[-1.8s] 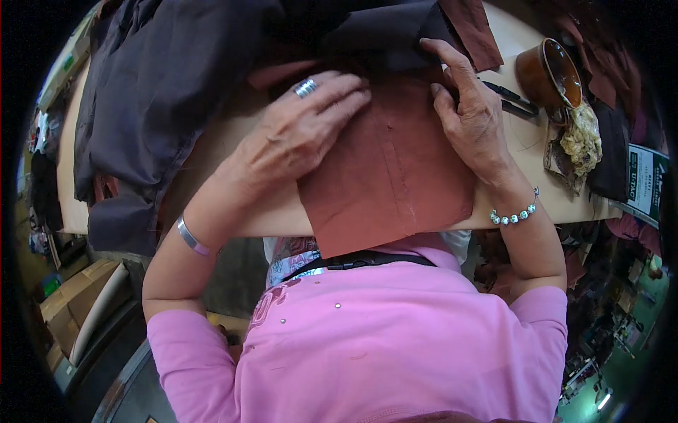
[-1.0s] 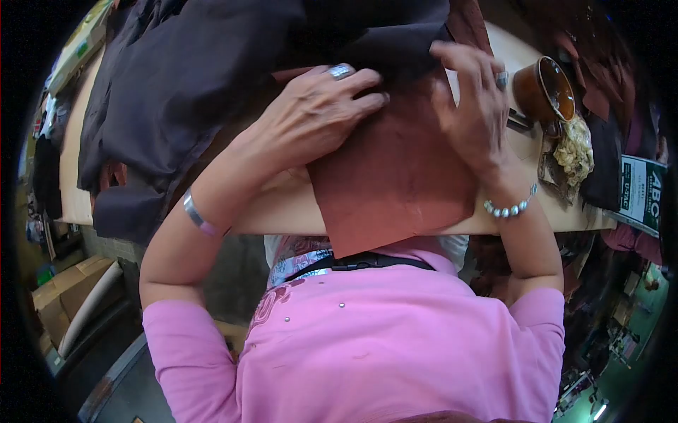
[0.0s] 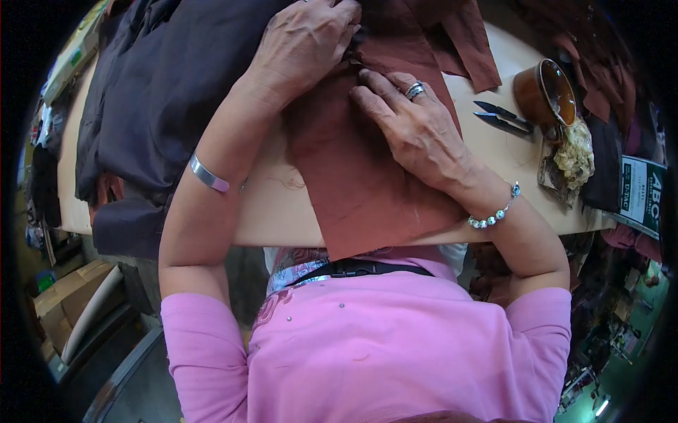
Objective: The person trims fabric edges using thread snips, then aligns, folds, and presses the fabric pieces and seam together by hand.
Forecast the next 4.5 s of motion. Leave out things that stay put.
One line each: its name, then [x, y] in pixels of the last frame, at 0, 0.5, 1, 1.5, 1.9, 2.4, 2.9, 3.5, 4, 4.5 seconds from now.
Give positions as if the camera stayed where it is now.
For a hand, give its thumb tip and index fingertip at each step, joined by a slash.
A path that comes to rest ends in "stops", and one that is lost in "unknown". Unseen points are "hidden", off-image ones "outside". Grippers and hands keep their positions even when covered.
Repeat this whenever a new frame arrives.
rust-brown fabric piece: [373, 153] [374, 151] [372, 152] [372, 151] [372, 151] [373, 146] [376, 143] [372, 149] [371, 151] [367, 133]
dark navy fabric: [164, 95] [168, 94] [166, 96] [168, 99] [168, 100] [170, 96] [168, 96] [165, 103] [187, 80] [182, 70]
left hand: [351, 25]/[343, 20] [340, 20]/[345, 8] [343, 29]/[346, 4] [347, 33]/[331, 16] [346, 28]/[344, 25] [348, 37]/[337, 26] [352, 41]/[341, 30] [348, 56]/[345, 33] [358, 66]/[348, 30] [349, 46]/[344, 16]
right hand: [380, 119]/[362, 89] [379, 114]/[364, 90] [375, 113]/[363, 91] [374, 112]/[364, 91] [374, 113]/[362, 92] [369, 106]/[362, 79] [413, 219]/[393, 196] [400, 234]/[396, 221] [432, 231]/[416, 203] [539, 124]/[549, 94]

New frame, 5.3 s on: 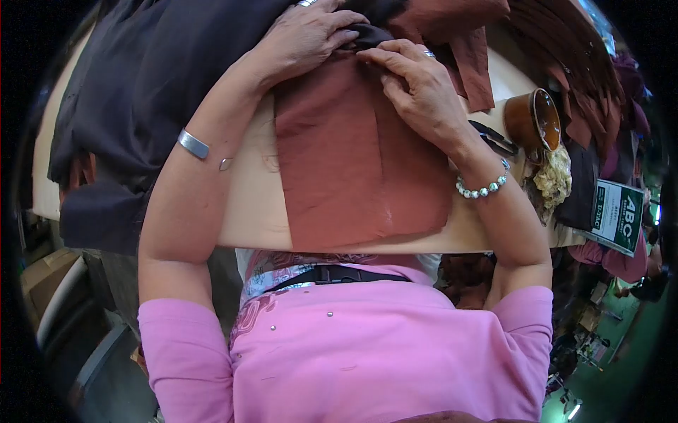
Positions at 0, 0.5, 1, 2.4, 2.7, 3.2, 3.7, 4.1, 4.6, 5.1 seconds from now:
dark navy fabric: [154, 85] [149, 90] [149, 96] [184, 38] [179, 36] [157, 56] [154, 66] [142, 71] [143, 70] [143, 64]
left hand: [348, 35]/[354, 22] [350, 33]/[354, 20] [349, 32]/[356, 22] [344, 29]/[356, 14] [347, 33]/[361, 15] [338, 41]/[357, 17] [319, 30]/[337, 3] [308, 27]/[333, 7] [293, 27]/[317, 8] [325, 4]/[326, 3]
right hand: [383, 75]/[362, 56] [395, 85]/[365, 69] [404, 166]/[377, 145] [529, 149]/[549, 120] [528, 145]/[542, 120] [408, 88]/[397, 65] [371, 79]/[360, 49] [371, 78]/[355, 46] [372, 78]/[352, 46] [374, 77]/[352, 59]

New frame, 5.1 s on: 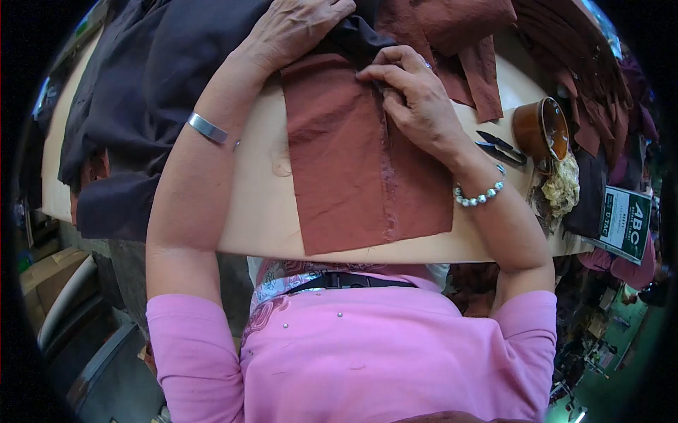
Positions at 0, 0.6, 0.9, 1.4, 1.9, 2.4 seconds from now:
dark navy fabric: [156, 74] [153, 78] [164, 72] [165, 66] [149, 86] [150, 89]
right hand: [385, 89]/[362, 71] [405, 139]/[373, 127] [518, 145]/[528, 113] [545, 154]/[560, 134] [404, 139]/[379, 128] [412, 191]/[385, 184]

